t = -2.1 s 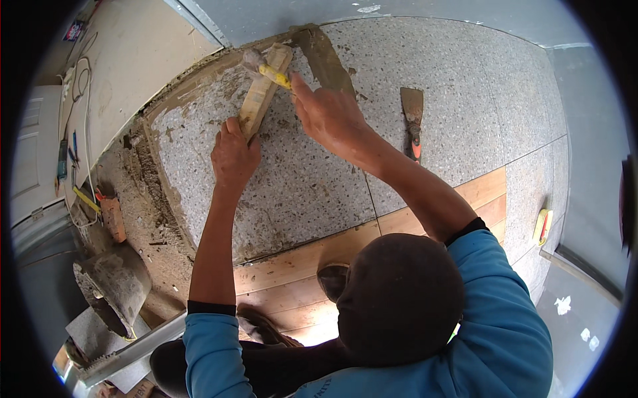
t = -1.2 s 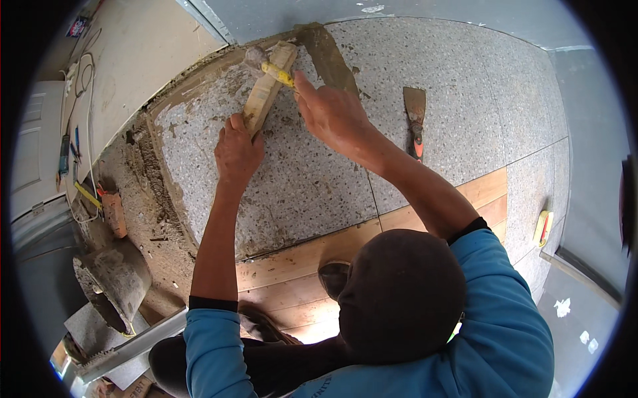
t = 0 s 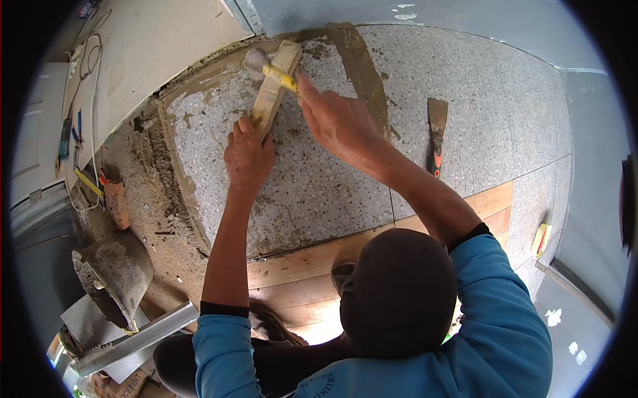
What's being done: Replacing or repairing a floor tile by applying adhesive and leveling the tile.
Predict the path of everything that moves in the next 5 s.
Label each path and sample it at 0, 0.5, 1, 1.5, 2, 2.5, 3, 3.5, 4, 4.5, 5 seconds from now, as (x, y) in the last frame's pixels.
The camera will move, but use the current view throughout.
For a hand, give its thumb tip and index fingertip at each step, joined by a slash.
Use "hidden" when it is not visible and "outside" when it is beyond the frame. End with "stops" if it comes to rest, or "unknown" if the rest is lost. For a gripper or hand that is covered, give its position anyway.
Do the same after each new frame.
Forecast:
yellow-handled hammer: (289, 83) (301, 83) (307, 85) (312, 87) (266, 102) (229, 118) (230, 112) (389, 93) (492, 171) (490, 187) (490, 187)
wooden plank: (260, 118) (261, 118) (260, 115) (268, 119) (232, 138) (228, 156) (229, 153) (224, 143) (271, 152) (447, 140) (478, 142)
left hand: (268, 137)/(249, 124) (267, 137)/(248, 122) (267, 137)/(249, 122) (272, 141)/(255, 126) (244, 155)/(225, 146) (235, 150)/(216, 141) (236, 150)/(220, 142) (236, 153)/(214, 148) (280, 142)/(263, 138) (341, 129)/(321, 126) (184, 143)/(170, 146)
right hand: (304, 107)/(301, 77) (310, 104)/(310, 76) (313, 103)/(314, 76) (322, 108)/(321, 81) (291, 112)/(286, 88) (264, 105)/(258, 82) (265, 101)/(261, 76) (387, 96)/(389, 85) (489, 165)/(494, 161) (433, 160)/(452, 151) (429, 116)/(431, 106)

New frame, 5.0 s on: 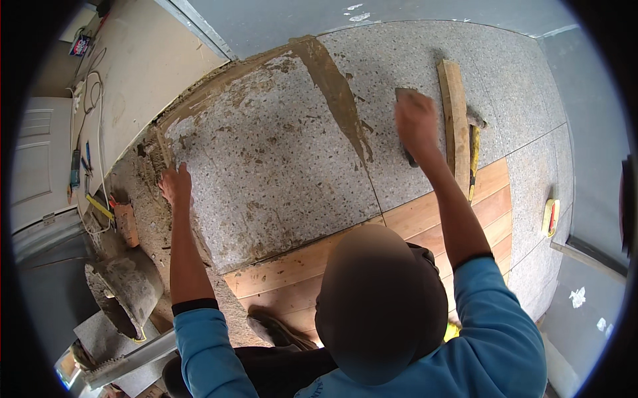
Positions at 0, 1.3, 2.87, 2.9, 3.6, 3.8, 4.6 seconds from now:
wooden plank: (457, 127) (457, 127) (457, 127) (457, 127) (457, 127) (457, 127) (402, 99)
left hand: (183, 164)/(171, 168) (180, 164)/(176, 167) (237, 285)/(223, 272) (237, 284)/(223, 271) (235, 284)/(222, 272) (238, 284)/(226, 272) (245, 284)/(227, 270)
right hand: (399, 106)/(400, 95) (320, 48)/(320, 43) (394, 224)/(386, 209) (394, 224)/(387, 209) (413, 193)/(411, 177) (467, 142)/(479, 132) (411, 129)/(419, 96)

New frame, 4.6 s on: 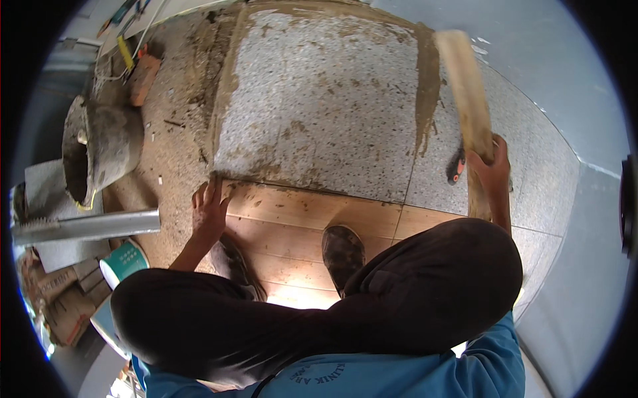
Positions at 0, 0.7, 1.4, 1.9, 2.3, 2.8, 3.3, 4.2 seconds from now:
yellow-handled hammer: (500, 198) (500, 198) (500, 198) (496, 206) (469, 146) (344, 100) (340, 98) (334, 96)
wooden plank: (477, 127) (312, 93) (318, 88) (309, 85) stops
left hand: (228, 202)/(219, 177) (232, 201)/(220, 178) (319, 116)/(303, 83) (314, 99)/(297, 86) (312, 99)/(297, 87) (315, 98)/(301, 86) stops
right hand: (470, 153)/(487, 134) (336, 90)/(315, 77) (465, 203)/(474, 209) (488, 206)/(489, 213) (456, 155)/(458, 153) (367, 106)/(369, 86) (364, 103)/(365, 82) (360, 104)/(360, 81)

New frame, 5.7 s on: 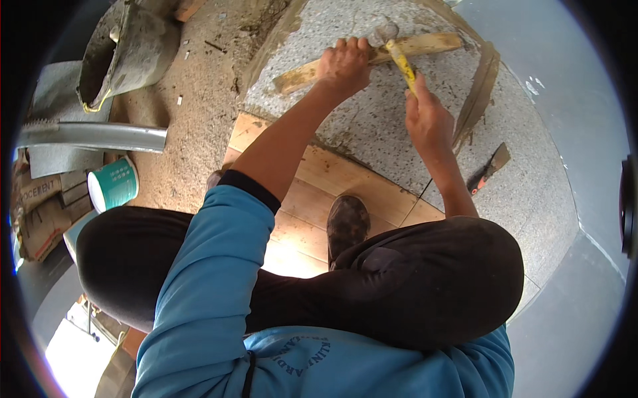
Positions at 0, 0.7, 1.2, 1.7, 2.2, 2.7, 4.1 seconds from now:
yellow-handled hammer: (409, 76) (405, 75) (405, 76) (407, 75) (423, 69) (429, 62) (418, 64)
left hand: (369, 67)/(360, 50) (359, 70)/(346, 51) (359, 70)/(348, 51) (359, 68)/(345, 50) (351, 69)/(339, 52) (359, 60)/(347, 43) (359, 61)/(348, 43)
right hand: (410, 94)/(419, 72) (408, 97)/(414, 74) (405, 94)/(414, 72) (406, 99)/(415, 77) (421, 94)/(434, 74) (426, 85)/(440, 68) (419, 89)/(430, 67)

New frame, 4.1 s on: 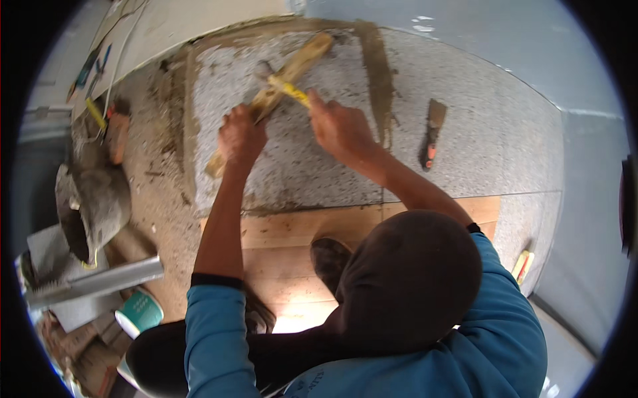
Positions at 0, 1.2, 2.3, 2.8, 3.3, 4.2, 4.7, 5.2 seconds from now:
yellow-handled hammer: (300, 97) (299, 99) (288, 89) (290, 86) (304, 91) (311, 93) (306, 91) (329, 109)
wooden plank: (262, 103) (265, 103) (267, 87) (265, 87) (267, 88) (256, 117) (257, 117) (249, 122)
left hand: (263, 121)/(244, 112) (267, 120)/(249, 112) (250, 90)/(260, 67) (249, 93)/(260, 69) (248, 94)/(255, 73) (257, 138)/(243, 128) (261, 133)/(244, 121) (235, 143)/(214, 115)
right hand: (314, 118)/(312, 91) (314, 115)/(311, 92) (310, 107)/(305, 85) (310, 109)/(305, 87) (321, 112)/(321, 88) (322, 109)/(323, 91) (319, 103)/(319, 85) (336, 120)/(341, 108)

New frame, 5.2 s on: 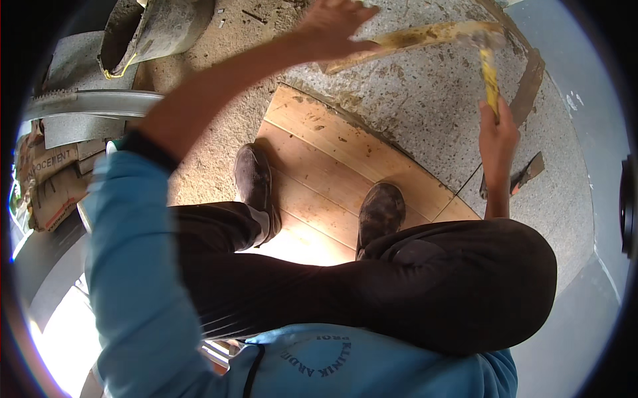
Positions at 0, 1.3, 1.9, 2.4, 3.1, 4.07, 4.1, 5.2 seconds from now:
yellow-handled hammer: (491, 92) (524, 228) stops
left hand: (382, 43)/(379, 5) (275, 99)/(277, 81) (265, 84)/(261, 85) (268, 84)/(261, 85) (269, 84)/(265, 84) (266, 84)/(262, 84) (266, 84)/(262, 84) (285, 8)/(279, 5)
right hand: (484, 103)/(489, 97) (475, 198)/(479, 197) (448, 193)/(453, 195) (497, 127)/(511, 120) (517, 60)/(530, 64) (517, 56)/(531, 60) (517, 56)/(531, 60) (531, 140)/(529, 141)

